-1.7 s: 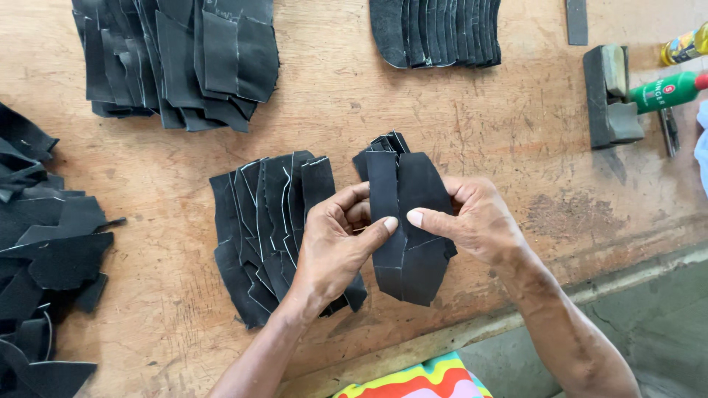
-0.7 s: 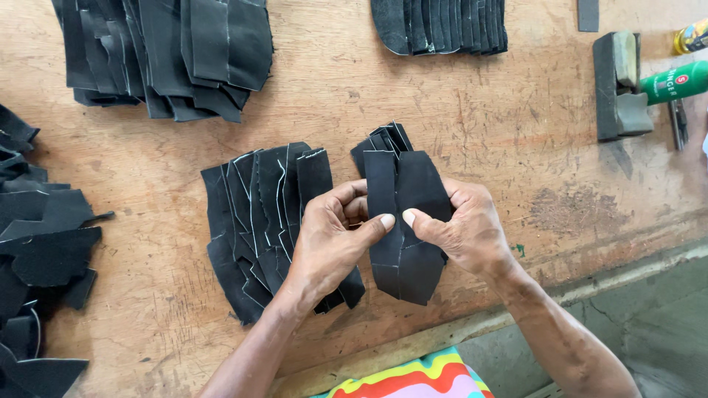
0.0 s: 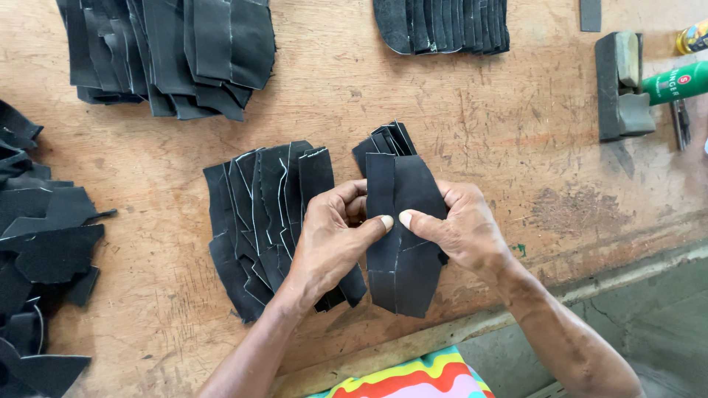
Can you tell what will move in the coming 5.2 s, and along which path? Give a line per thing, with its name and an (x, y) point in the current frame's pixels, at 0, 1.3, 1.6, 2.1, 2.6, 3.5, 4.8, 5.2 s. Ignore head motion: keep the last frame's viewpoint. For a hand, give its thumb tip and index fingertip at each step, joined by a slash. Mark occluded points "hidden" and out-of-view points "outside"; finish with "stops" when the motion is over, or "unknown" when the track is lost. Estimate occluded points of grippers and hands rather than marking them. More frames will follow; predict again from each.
left hand: (387, 220)/(391, 189) (387, 217)/(389, 193) (387, 219)/(389, 192) (384, 206)/(390, 189) stops
right hand: (404, 218)/(400, 206) (409, 218)/(405, 211) (408, 222)/(397, 207) (403, 212)/(401, 204) (406, 215)/(410, 205) (406, 203)/(404, 201) (407, 208)/(400, 202) (408, 212)/(402, 201)

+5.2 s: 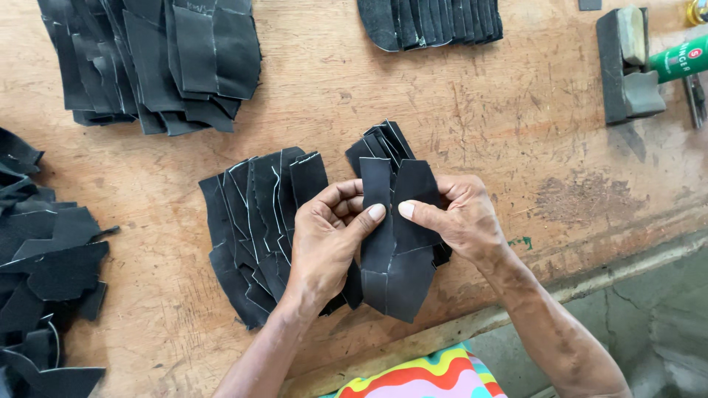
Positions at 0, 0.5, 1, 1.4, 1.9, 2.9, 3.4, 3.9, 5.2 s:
joined black leather panel: (398, 237) (396, 234) (398, 233) (397, 234) (396, 235) (399, 242) (405, 249) (401, 253) (406, 244)
left hand: (381, 208)/(377, 183) (383, 208)/(380, 187) (384, 212)/(383, 191) (383, 212)/(381, 189) (386, 212)/(384, 185) (384, 210)/(383, 185) (390, 222)/(389, 192) (383, 210)/(384, 188) (390, 217)/(390, 195)

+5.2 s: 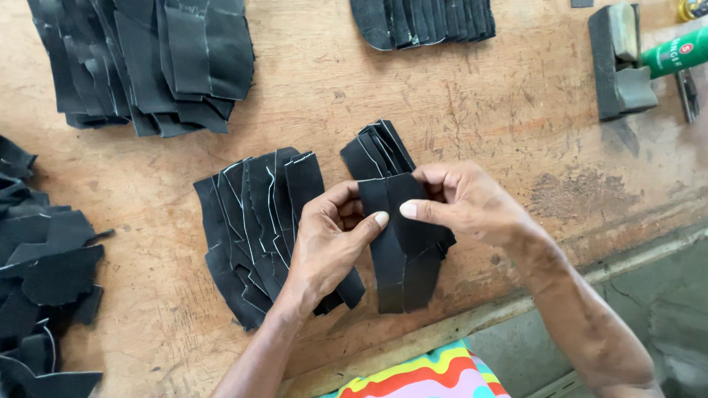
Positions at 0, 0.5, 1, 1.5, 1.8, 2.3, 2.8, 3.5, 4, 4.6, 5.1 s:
joined black leather panel: (403, 242) (392, 246) (392, 246) (392, 250) (400, 247) (396, 246) (386, 248) (395, 252) (399, 249) stops
left hand: (386, 215)/(386, 193) (375, 203)/(376, 181) (376, 202)/(375, 181) (378, 205)/(376, 179) (381, 211)/(378, 180) (376, 201)/(375, 178) (369, 197)/(366, 176) (377, 202)/(374, 181) (378, 200)/(385, 195) stops
right hand: (405, 214)/(396, 203) (397, 208)/(386, 203) (397, 206)/(389, 202) (395, 209)/(385, 204) (401, 205)/(395, 200) (397, 201)/(396, 202) (392, 199)/(386, 191) (391, 200)/(388, 199) (398, 201)/(393, 196) stops

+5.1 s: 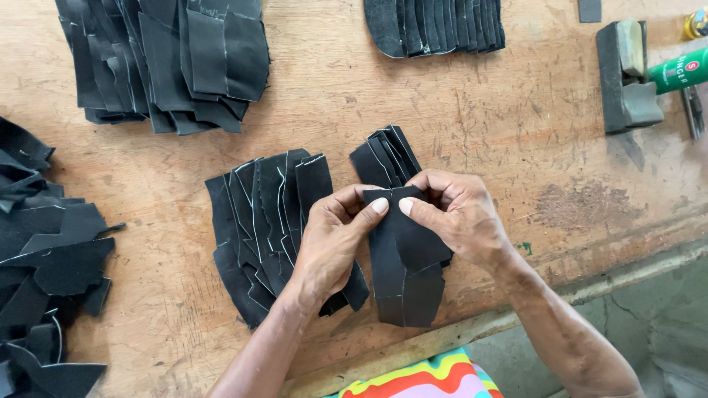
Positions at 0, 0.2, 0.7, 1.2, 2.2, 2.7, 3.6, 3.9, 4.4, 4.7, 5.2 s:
joined black leather panel: (405, 254) (407, 255) (408, 255) (412, 257) (412, 261) (414, 263) (377, 256) (350, 105) (228, 14) stops
wide black leather strip: (315, 186) (315, 186) (315, 186) (315, 186) (315, 186) (315, 186) (315, 186) (315, 186) (315, 186) (315, 186) (317, 227)
left hand: (385, 203)/(392, 199) (387, 206)/(391, 199) (386, 204)/(391, 199) (389, 207)/(396, 201) (388, 207)/(396, 204) (395, 214)/(394, 202) (325, 172)/(332, 187) (242, 163)/(259, 143) (231, 160)/(249, 142) (251, 159)/(270, 145) (257, 156)/(274, 140)
right hand: (404, 205)/(403, 203) (407, 205)/(402, 204) (406, 205)/(404, 207) (406, 206)/(406, 208) (409, 204)/(404, 206) (409, 206)/(404, 202) (400, 248)/(392, 219) (382, 112)/(379, 88) (257, 14)/outside (325, 209)/(320, 164) (324, 214)/(322, 157)

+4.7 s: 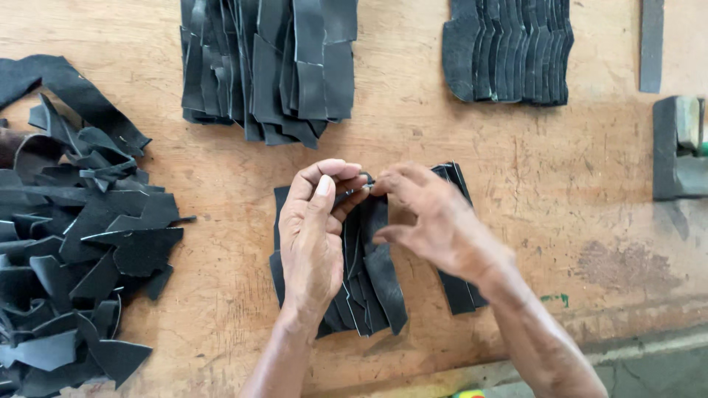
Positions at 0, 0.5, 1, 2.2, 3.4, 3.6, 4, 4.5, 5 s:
wide black leather strip: (377, 258) (377, 249) (396, 229) (355, 234) (402, 203) (421, 199) (449, 194) (440, 189) (426, 234)
narrow black leather strip: (452, 282) (452, 282) (452, 282) (452, 282) (475, 263) (480, 268) (491, 268) outside (520, 259)
left hand: (322, 180)/(340, 170) (329, 178)/(345, 165) (356, 186)/(376, 164) (369, 199)/(376, 195) (396, 203)/(407, 201) (412, 204)/(418, 195) (440, 195)/(426, 200) (434, 187)/(416, 192) (429, 230)/(433, 205)
right hand: (375, 236)/(378, 193) (372, 240)/(382, 186) (384, 238)/(395, 215) (446, 179)/(441, 170) (440, 262)/(449, 235) (443, 260)/(447, 231) (445, 260)/(441, 240) (433, 365)/(414, 361) (479, 255)/(480, 228)

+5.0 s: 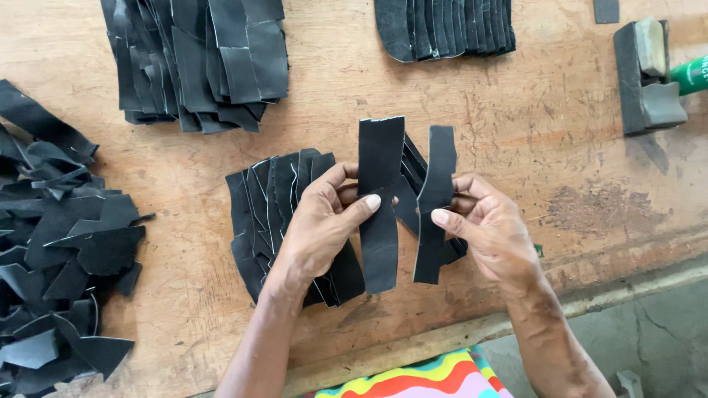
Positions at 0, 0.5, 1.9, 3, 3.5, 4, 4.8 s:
wide black leather strip: (379, 201) (381, 210) (386, 211) (392, 227) (387, 229) stops
narrow black leather strip: (435, 203) (422, 207) (421, 212) (424, 223) (426, 224) (421, 224) (419, 227)
left hand: (380, 196)/(383, 172) (386, 214)/(378, 174) (393, 216)/(391, 180) (396, 220)/(399, 199) (393, 219)/(394, 189) (392, 216)/(389, 189) (393, 218)/(387, 194)
right hand: (438, 215)/(438, 190) (418, 211)/(419, 191) (414, 216)/(416, 198) (421, 222)/(414, 216) (412, 220)/(408, 208) (416, 220)/(420, 210) (414, 222)/(402, 206)

